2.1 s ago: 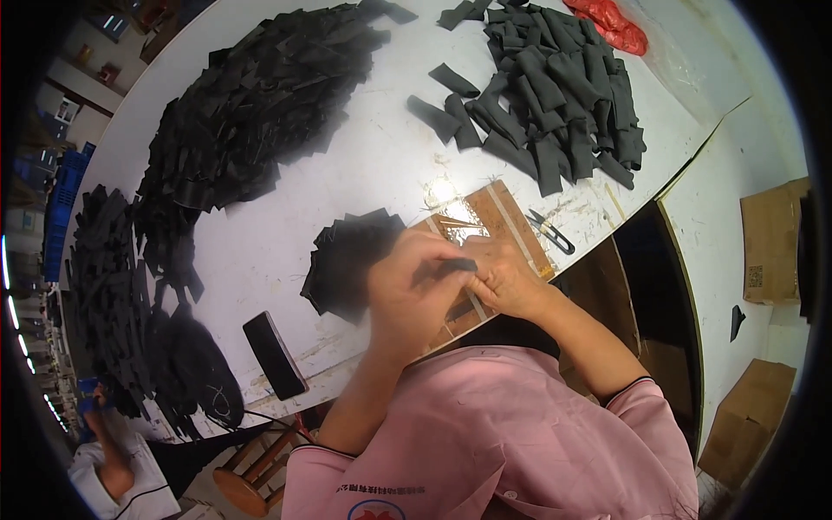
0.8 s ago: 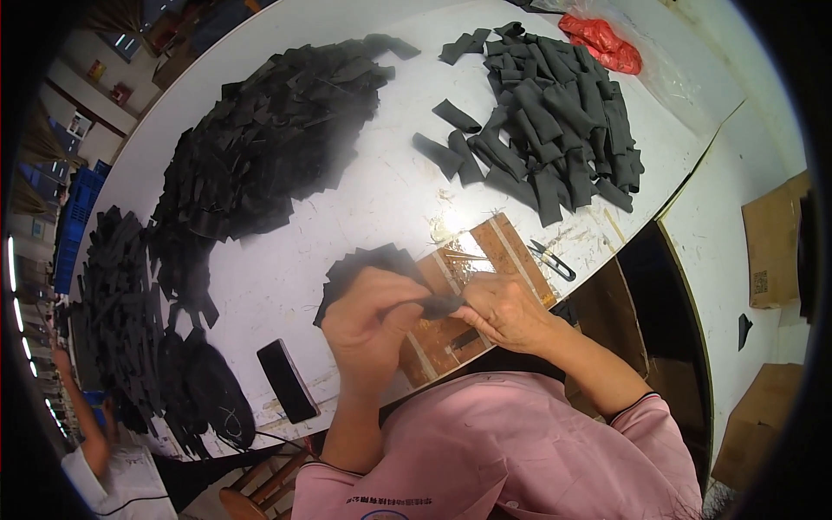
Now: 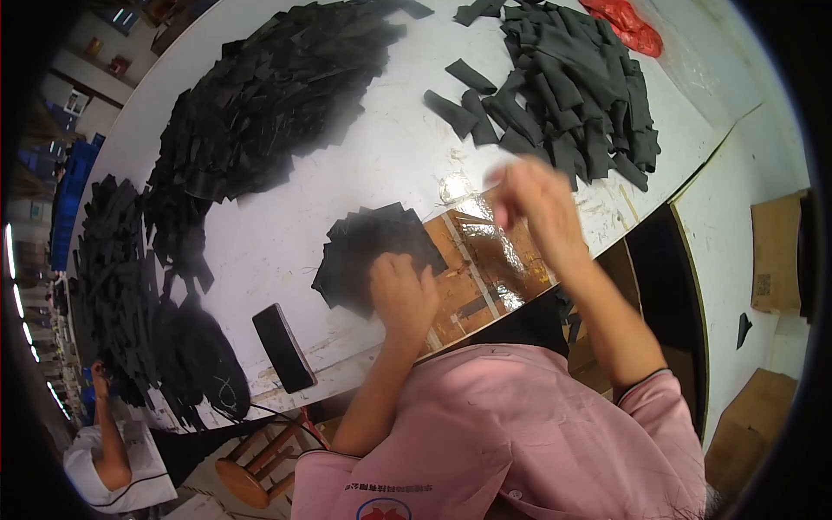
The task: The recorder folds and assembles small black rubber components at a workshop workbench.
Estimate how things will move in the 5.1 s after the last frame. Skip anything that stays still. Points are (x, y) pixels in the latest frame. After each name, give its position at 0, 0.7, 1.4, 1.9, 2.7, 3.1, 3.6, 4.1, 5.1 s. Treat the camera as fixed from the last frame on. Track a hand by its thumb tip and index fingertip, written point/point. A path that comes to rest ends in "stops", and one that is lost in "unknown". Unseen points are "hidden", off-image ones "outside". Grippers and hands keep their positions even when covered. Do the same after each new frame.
black rubber sleeve: hidden hidden (417, 288) (417, 290) (415, 297) (426, 295) (463, 320) (460, 268) (492, 263)
left hand: (424, 272)/(409, 260) (402, 277)/(401, 269) (404, 328)/(397, 311) (404, 329)/(400, 321) (407, 310)/(399, 302) (409, 301)/(403, 284) (451, 314)/(453, 296) (425, 253)/(441, 223) (451, 258)/(459, 229)
right hand: (510, 169)/(490, 196) (447, 289)/(448, 317) (420, 271)/(408, 275) (421, 270)/(411, 273) (437, 304)/(432, 295) (439, 302)/(442, 309) (477, 307)/(481, 311) (472, 238)/(474, 258) (484, 237)/(483, 253)

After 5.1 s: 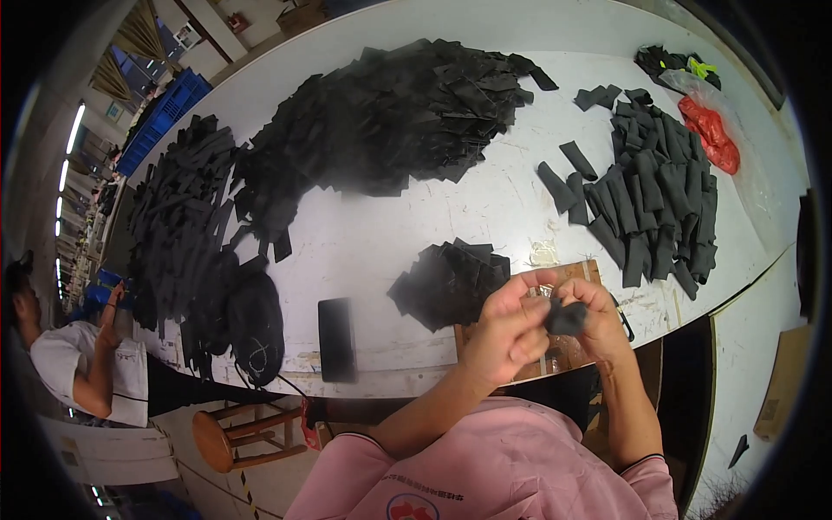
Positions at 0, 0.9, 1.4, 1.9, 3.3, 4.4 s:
black rubber sleeve: (566, 317) (553, 322) (536, 316) (558, 328) (543, 312) hidden
left hand: (537, 304)/(548, 284) (539, 307)/(547, 302) (536, 312)/(540, 308) (563, 331)/(565, 318) (539, 307)/(540, 299) (429, 289)/(423, 278)
right hand: (566, 295)/(559, 308) (542, 341)/(562, 310) (535, 332)/(548, 322) (538, 328)/(541, 324) (537, 328)/(550, 326) (508, 353)/(509, 364)

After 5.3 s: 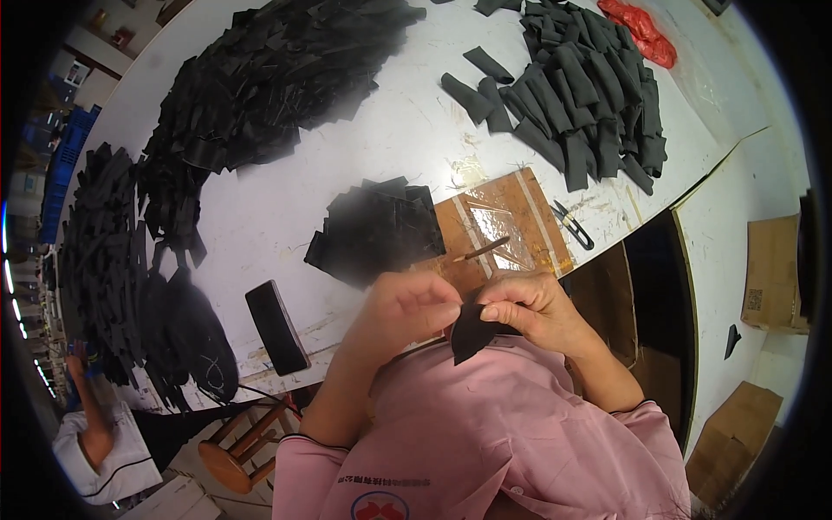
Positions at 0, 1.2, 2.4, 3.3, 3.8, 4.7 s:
black rubber sleeve: (473, 328) (482, 259) (484, 250) (479, 260) (458, 244) (466, 253)
left hand: (451, 311)/(457, 307) (490, 291)/(486, 272) (460, 253)/(477, 201) (470, 258)/(461, 223) (452, 247)/(456, 237) (456, 248)/(467, 236)
right hand: (483, 314)/(481, 312) (501, 281)/(499, 278) (509, 217)/(508, 249) (484, 239)/(482, 255) (479, 264)/(497, 253) (478, 263)/(492, 254)

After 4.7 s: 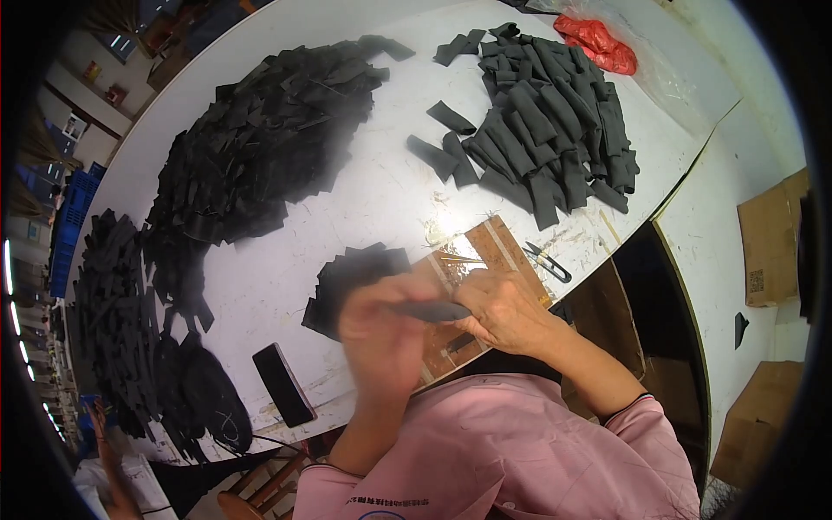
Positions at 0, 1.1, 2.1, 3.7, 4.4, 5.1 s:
black rubber sleeve: hidden (314, 313) (438, 338) (458, 347) (400, 302) (440, 309)
left hand: (409, 314)/(418, 303) (294, 318)/(296, 316) (424, 341)/(426, 342) (447, 345)/(443, 330) (392, 288)/(398, 265) (428, 310)/(415, 281)
right hand: (449, 316)/(463, 306) (422, 370)/(425, 362) (452, 360)/(454, 336) (462, 332)/(471, 329) (429, 280)/(435, 300) (446, 294)/(449, 302)

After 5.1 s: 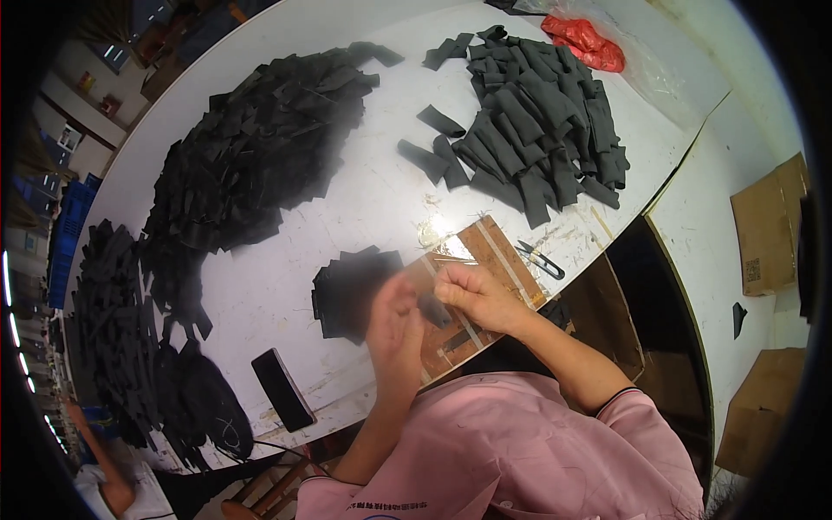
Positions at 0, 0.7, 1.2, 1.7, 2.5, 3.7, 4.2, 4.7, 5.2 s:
black rubber sleeve: (433, 307) (466, 305) (416, 304) (444, 302) hidden hidden hidden hidden hidden
left hand: (421, 308)/(408, 281) (456, 302)/(458, 295) (377, 308)/(388, 299) (408, 297)/(417, 289) (365, 289)/(352, 290) (414, 342)/(413, 341) (409, 340)/(413, 342) (398, 329)/(403, 333) (387, 330)/(394, 329)
right hand: (439, 292)/(442, 300) (448, 318)/(455, 308) (440, 312)/(451, 304) (473, 312)/(472, 295) (455, 324)/(452, 336) (442, 347)/(445, 342) (441, 350)/(445, 344) (416, 360)/(426, 343) (429, 345)/(426, 330)

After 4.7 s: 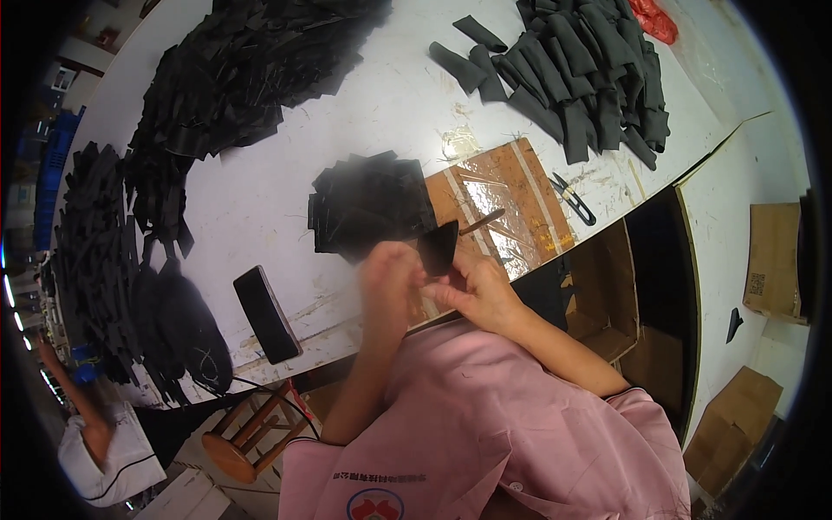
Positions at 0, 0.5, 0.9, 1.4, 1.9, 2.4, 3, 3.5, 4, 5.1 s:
black rubber sleeve: (438, 248) (433, 256) (426, 263) (428, 250) (445, 243) (472, 288) (462, 215) (445, 223) (471, 228) (481, 226)
left hand: (408, 251)/(414, 256) (397, 250)/(405, 251) (404, 257)/(407, 262) (413, 269)/(413, 264) (416, 268)/(412, 253) (461, 288)/(455, 260) (436, 210)/(453, 179) (423, 203)/(434, 180) (469, 229)/(466, 215) (503, 235)/(503, 210)
right hand: (427, 290)/(439, 271) (442, 273)/(441, 256) (448, 279)/(446, 260) (442, 272)/(440, 258) (450, 265)/(450, 279) (482, 274)/(484, 269) (483, 185)/(483, 213) (464, 192)/(473, 216) (486, 208)/(483, 197) (470, 235)/(476, 230)

